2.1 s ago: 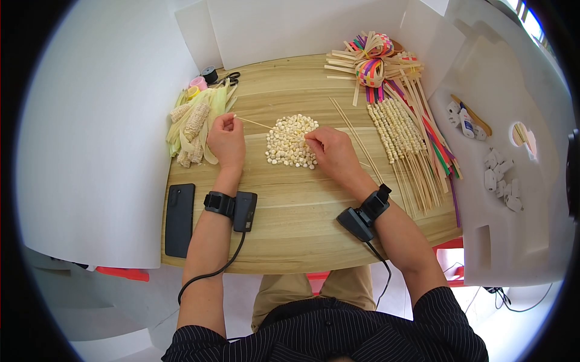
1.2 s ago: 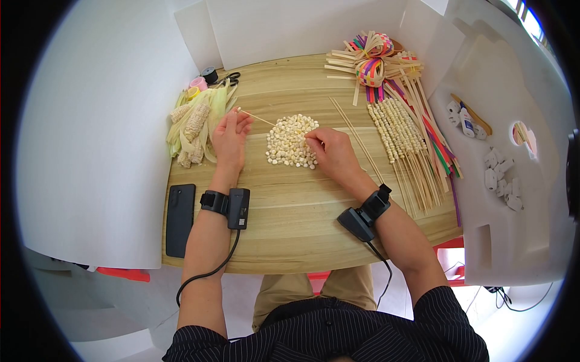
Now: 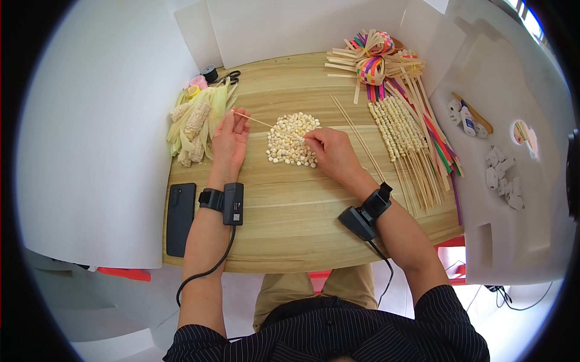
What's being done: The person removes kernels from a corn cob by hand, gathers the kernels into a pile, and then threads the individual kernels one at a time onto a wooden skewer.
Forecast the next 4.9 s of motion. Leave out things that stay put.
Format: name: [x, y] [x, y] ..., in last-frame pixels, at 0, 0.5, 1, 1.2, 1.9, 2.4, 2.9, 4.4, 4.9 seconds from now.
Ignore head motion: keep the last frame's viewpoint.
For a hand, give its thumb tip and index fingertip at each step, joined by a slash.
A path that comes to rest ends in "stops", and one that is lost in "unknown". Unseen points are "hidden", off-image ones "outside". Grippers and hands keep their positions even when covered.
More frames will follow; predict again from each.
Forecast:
wooden skewer: [283, 130] [282, 131] [284, 131] [284, 131] [288, 124] [287, 121] [288, 119] [295, 115] [294, 115]
pale corn kernel: [232, 110] [234, 111] [236, 110] [236, 110] [274, 117] [297, 128] hidden hidden hidden
left hand: [229, 114]/[236, 108] [231, 113]/[236, 108] [234, 113]/[239, 108] [234, 112]/[240, 108] [270, 118]/[279, 117] [291, 127]/[297, 126] [270, 118]/[279, 117] [268, 131]/[269, 128] [270, 134]/[271, 130]
right hand: [309, 140]/[309, 139] [308, 141]/[309, 140] [308, 141]/[310, 141] [308, 141]/[309, 140] [310, 137]/[311, 135] [310, 134]/[313, 133] [311, 133]/[314, 132] stops

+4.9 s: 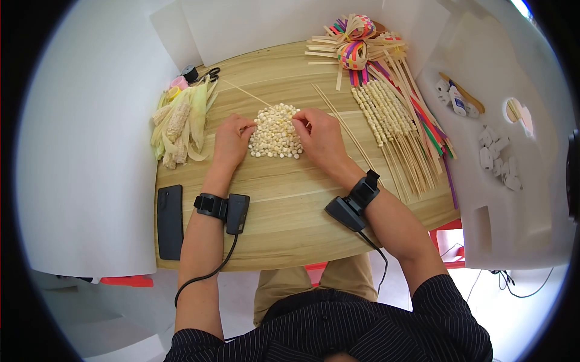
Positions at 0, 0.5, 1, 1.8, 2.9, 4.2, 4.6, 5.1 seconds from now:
wooden skewer: [272, 107] [272, 107] [271, 108] [261, 126] stops
pale corn kernel: [256, 125] [248, 124] [249, 126] [213, 111] [214, 111] [209, 111] [214, 112] [234, 112]
left hand: [251, 128]/[252, 124] [246, 126]/[244, 124] [247, 129]/[245, 124] [212, 113]/[211, 107] [213, 113]/[212, 110] [203, 112]/[210, 108] [210, 111]/[217, 109] [231, 112]/[239, 109]
right hand: [296, 122]/[299, 121] [296, 122]/[299, 121] [295, 123]/[299, 122] [289, 135]/[291, 134] stops

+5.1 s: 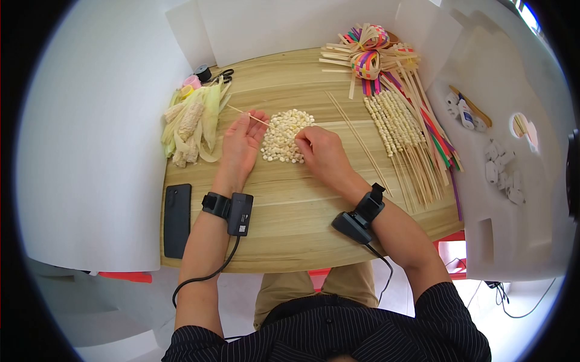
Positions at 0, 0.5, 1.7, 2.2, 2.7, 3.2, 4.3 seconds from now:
wooden skewer: [275, 129] [277, 123] [284, 117] [284, 116] [283, 118] [277, 128] [276, 131]
pale corn kernel: [248, 115] [273, 121] hidden hidden hidden hidden hidden
pale corn kernel: hidden hidden hidden [266, 128] [250, 117] [233, 111] [228, 111]
left hand: [245, 115]/[253, 112] [269, 120]/[279, 117] [262, 131]/[263, 124] [264, 131]/[263, 126] [248, 119]/[248, 115] [233, 115]/[231, 109] [228, 114]/[225, 110]
right hand: [300, 141]/[303, 141] [301, 137]/[305, 136] [307, 132]/[310, 131] [307, 132]/[309, 131] [305, 133]/[309, 133] [302, 139]/[305, 140] [301, 143]/[305, 143]

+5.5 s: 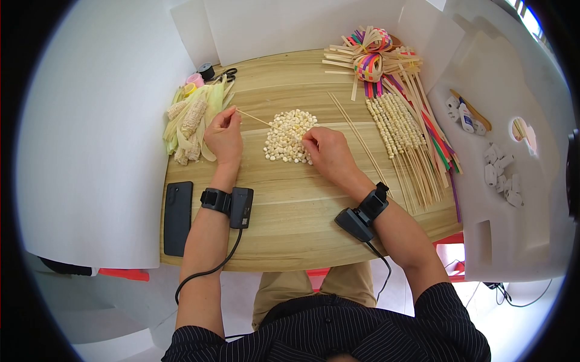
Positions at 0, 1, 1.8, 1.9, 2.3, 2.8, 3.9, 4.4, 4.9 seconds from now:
wooden skewer: [282, 130] [284, 123] [286, 121] [285, 121] [291, 119] [290, 119] [283, 125] [279, 131] [279, 131]
pale corn kernel: hidden [275, 117] [292, 126] [292, 125] hidden hidden hidden hidden hidden
pale corn kernel: hidden hidden hidden hidden hidden [271, 125] [238, 109] [230, 109] [231, 109]

